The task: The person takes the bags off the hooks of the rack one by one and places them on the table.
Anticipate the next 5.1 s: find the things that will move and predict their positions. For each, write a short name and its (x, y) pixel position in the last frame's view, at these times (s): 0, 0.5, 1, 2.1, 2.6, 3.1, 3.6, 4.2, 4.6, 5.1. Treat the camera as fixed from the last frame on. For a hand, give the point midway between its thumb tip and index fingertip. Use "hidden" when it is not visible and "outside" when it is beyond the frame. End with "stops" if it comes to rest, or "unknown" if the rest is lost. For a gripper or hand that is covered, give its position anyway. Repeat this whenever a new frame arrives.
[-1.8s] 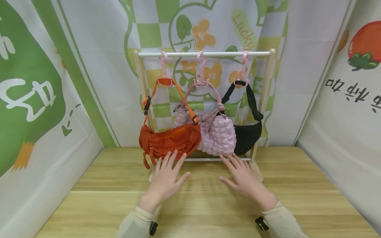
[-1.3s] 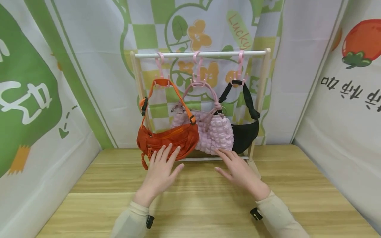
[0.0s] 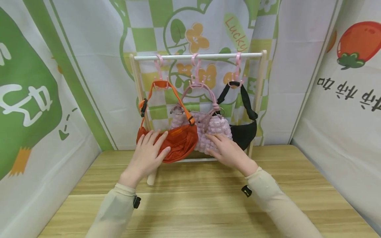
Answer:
left hand: (164, 140) (163, 133) (162, 126) (157, 110) (156, 102) (155, 94) (153, 87) (154, 78) (153, 73) (153, 66)
right hand: (201, 142) (198, 135) (195, 129) (191, 120) (188, 116) (186, 113) (184, 111) (181, 109) (180, 108) (178, 108)

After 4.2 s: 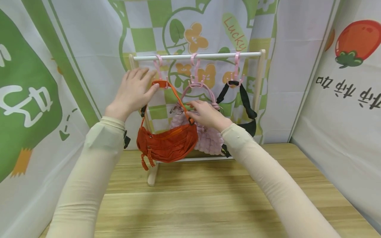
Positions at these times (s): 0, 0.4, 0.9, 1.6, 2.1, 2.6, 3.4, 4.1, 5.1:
left hand: (153, 78) (152, 73) (152, 66) (156, 61) unknown
right hand: (181, 109) (180, 107) (177, 108) (178, 110) (177, 111) (178, 110) (178, 108) (176, 102) (173, 84)

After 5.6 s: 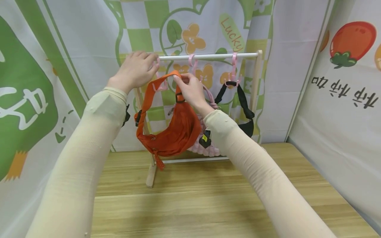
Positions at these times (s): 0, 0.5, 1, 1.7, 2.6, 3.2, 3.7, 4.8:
orange waist bag: (176, 136) (176, 132) (178, 130) (180, 127) (188, 137) (191, 146) (190, 149) (195, 153)
left hand: (155, 62) (155, 61) (155, 60) (155, 60) (154, 61) (154, 62) (154, 63) (163, 90)
right hand: (172, 77) (170, 71) (170, 67) (169, 61) (173, 73) (178, 79) (177, 83) (182, 86)

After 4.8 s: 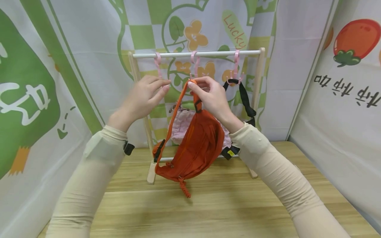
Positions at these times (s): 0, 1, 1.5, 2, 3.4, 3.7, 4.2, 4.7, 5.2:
orange waist bag: (196, 150) (198, 151) (199, 151) (197, 150) (189, 151) (186, 151) (186, 151) (187, 152) (184, 154)
left hand: (165, 87) (177, 121) (172, 122) (166, 120) (155, 115) (150, 114) (146, 114) (144, 117) (143, 118)
right hand: (184, 84) (188, 84) (194, 85) (198, 86) (205, 101) (204, 104) (206, 107) (207, 109) (209, 113)

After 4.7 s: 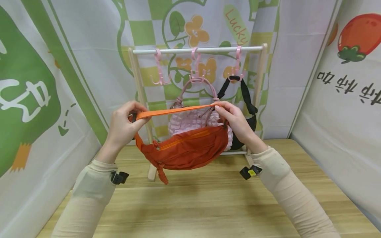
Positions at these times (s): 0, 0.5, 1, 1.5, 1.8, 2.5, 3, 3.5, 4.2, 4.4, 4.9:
orange waist bag: (188, 149) (184, 151) (183, 150) (183, 150) (181, 151) (181, 152) (180, 153) (178, 153) (175, 155) (175, 156) (174, 160)
left hand: (145, 115) (144, 116) (142, 118) (141, 122) (138, 119) (136, 120) (134, 124) (128, 126) (126, 129) (126, 130) (122, 132)
right hand: (208, 106) (210, 110) (211, 111) (212, 112) (210, 114) (212, 113) (212, 118) (214, 120) (214, 120) (214, 122) (214, 125)

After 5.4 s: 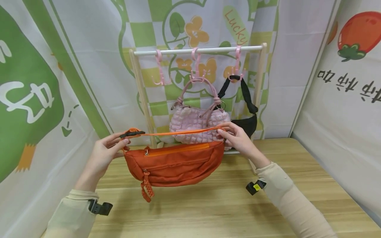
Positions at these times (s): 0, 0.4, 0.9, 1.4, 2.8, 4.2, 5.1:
orange waist bag: (174, 165) (172, 170) (170, 178) (168, 187) (168, 194) (165, 197) (164, 199)
left hand: (126, 137) (127, 144) (124, 149) (125, 157) (128, 165) (126, 170) (125, 173)
right hand: (212, 129) (210, 135) (207, 141) (204, 150) (202, 159) (198, 165) (197, 168)

